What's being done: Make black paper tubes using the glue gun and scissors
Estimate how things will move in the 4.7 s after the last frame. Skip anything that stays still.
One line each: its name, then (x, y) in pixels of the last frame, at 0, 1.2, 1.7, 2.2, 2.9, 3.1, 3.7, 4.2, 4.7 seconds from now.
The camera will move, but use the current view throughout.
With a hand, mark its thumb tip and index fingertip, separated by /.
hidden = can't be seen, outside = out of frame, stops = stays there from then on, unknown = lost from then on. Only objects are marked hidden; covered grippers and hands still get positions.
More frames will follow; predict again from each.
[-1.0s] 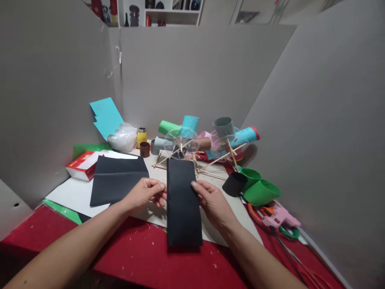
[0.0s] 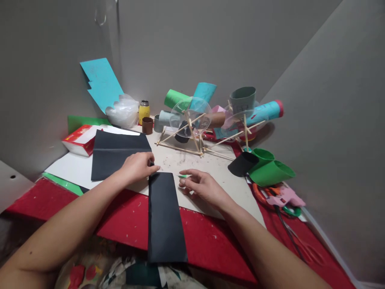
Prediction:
black paper strip: (165, 215) (181, 244) (190, 248) (172, 224) (164, 225) (164, 225) (168, 224) (179, 211) (202, 193)
left hand: (161, 169)/(155, 166) (173, 180)/(169, 183) (176, 187)/(172, 189) (176, 170)/(170, 185) (181, 176)/(167, 188) (181, 183)/(170, 192) (185, 197)/(166, 198) (183, 195)/(173, 202) (182, 195)/(174, 204)
right hand: (179, 180)/(178, 176) (177, 199)/(175, 195) (180, 199)/(181, 198) (183, 176)/(189, 180) (182, 178)/(183, 184) (181, 177)/(182, 186) (185, 175)/(188, 191) (190, 177)/(195, 188) (215, 164)/(219, 170)

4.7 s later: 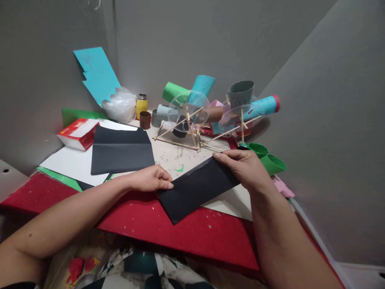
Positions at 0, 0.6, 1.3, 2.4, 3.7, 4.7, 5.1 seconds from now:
black paper strip: (199, 185) (210, 161) (203, 189) (195, 161) (188, 186) (189, 172) (181, 167)
left hand: (179, 188)/(171, 196) (167, 163)/(168, 163) (182, 201)/(193, 203) (178, 187)/(181, 188) (174, 196)/(174, 198) (174, 169)/(171, 180) (166, 166)/(162, 177)
right hand: (211, 157)/(215, 164) (238, 141)/(238, 148) (202, 158)/(205, 168) (217, 144)/(205, 148) (209, 147)/(201, 167) (203, 167)/(201, 167) (192, 164)/(197, 165)

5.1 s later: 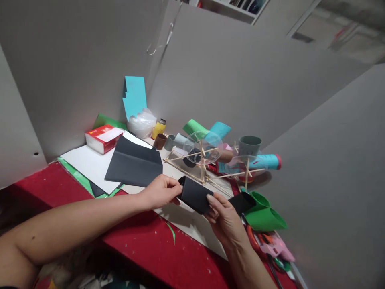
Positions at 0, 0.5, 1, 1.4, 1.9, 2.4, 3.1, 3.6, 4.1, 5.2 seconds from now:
black paper strip: (196, 195) (195, 195) (196, 193) (196, 190) (195, 190) (186, 196) (196, 200) (207, 190) (203, 191) (201, 193)
left hand: (182, 190)/(177, 199) (186, 189)/(178, 194) (190, 194)/(179, 194) (189, 195)/(190, 191) (188, 192)/(193, 192) (184, 195)/(192, 190) (188, 194)/(195, 182) (198, 201)/(188, 196) (204, 209)/(196, 210) (197, 200)/(185, 210)
right hand: (207, 195)/(210, 197) (207, 195)/(208, 195) (206, 196)/(206, 194) (201, 197)/(198, 197) (200, 200)/(199, 205) (216, 194)/(217, 185) (209, 199)/(205, 202) (229, 190)/(222, 191) (222, 191)/(216, 193) (221, 191)/(213, 193)

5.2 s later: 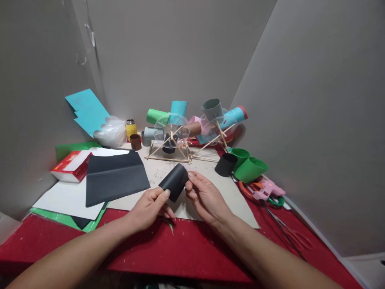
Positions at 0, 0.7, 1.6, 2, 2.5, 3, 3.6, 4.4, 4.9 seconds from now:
black paper strip: (174, 182) (170, 176) (171, 184) (168, 182) (168, 181) (190, 158) (227, 161) (234, 164) (180, 154)
left hand: (171, 191)/(168, 205) (165, 183)/(167, 191) (165, 180)/(164, 186) (161, 178)/(158, 187) (164, 181)/(166, 183) (191, 159)/(183, 163) (226, 163)/(217, 164) (232, 165)/(229, 166) (182, 154)/(169, 155)
right hand: (187, 174)/(187, 176) (185, 173)/(187, 183) (182, 177)/(188, 191) (179, 183)/(185, 196) (178, 178)/(183, 189) (173, 193)/(170, 206) (171, 218)/(168, 213) (174, 221)/(171, 216) (196, 183)/(187, 195)

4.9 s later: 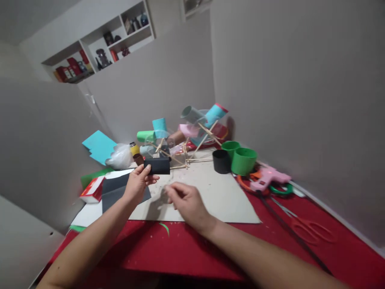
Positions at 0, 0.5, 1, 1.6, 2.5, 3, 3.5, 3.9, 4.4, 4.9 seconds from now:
black paper strip: (157, 166) (150, 191) (153, 197) (152, 198) (157, 200) (152, 219) (154, 222) (150, 208) (155, 205) (170, 193)
left hand: (154, 166)/(152, 168) (144, 192)/(147, 196) (146, 197)/(153, 206) (147, 197)/(152, 205) (137, 199)/(138, 189) (141, 210)/(149, 208) (145, 216)/(154, 210) (143, 205)/(146, 213) (136, 193)/(147, 212) (129, 194)/(140, 190)
right hand: (165, 187)/(165, 198) (155, 193)/(160, 198) (156, 199)/(164, 209) (156, 200)/(163, 208) (161, 197)/(167, 199) (157, 207)/(168, 212) (156, 206)/(167, 213) (160, 204)/(157, 197) (155, 209)/(163, 214) (161, 199)/(166, 203)

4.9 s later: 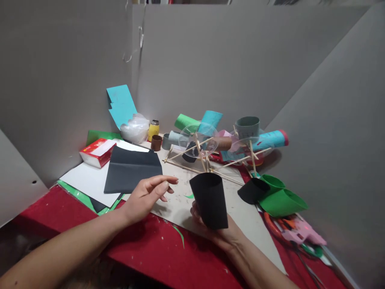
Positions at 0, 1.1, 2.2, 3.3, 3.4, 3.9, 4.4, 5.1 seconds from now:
black paper strip: (210, 201) (243, 225) (191, 220) (178, 205) (178, 207) (178, 207) (178, 205) (192, 197)
left hand: (169, 183)/(178, 182) (215, 219)/(232, 233) (170, 189)/(172, 182) (185, 204)/(176, 205) (184, 204)/(176, 205) (183, 203)/(177, 204) (183, 203)/(177, 205) (183, 207)/(179, 214)
right hand: (198, 203)/(195, 206) (228, 213)/(224, 223) (202, 227)/(203, 235) (199, 218)/(208, 235) (199, 217)/(206, 235) (200, 214)/(208, 231) (200, 213)/(201, 229) (212, 203)/(217, 215)

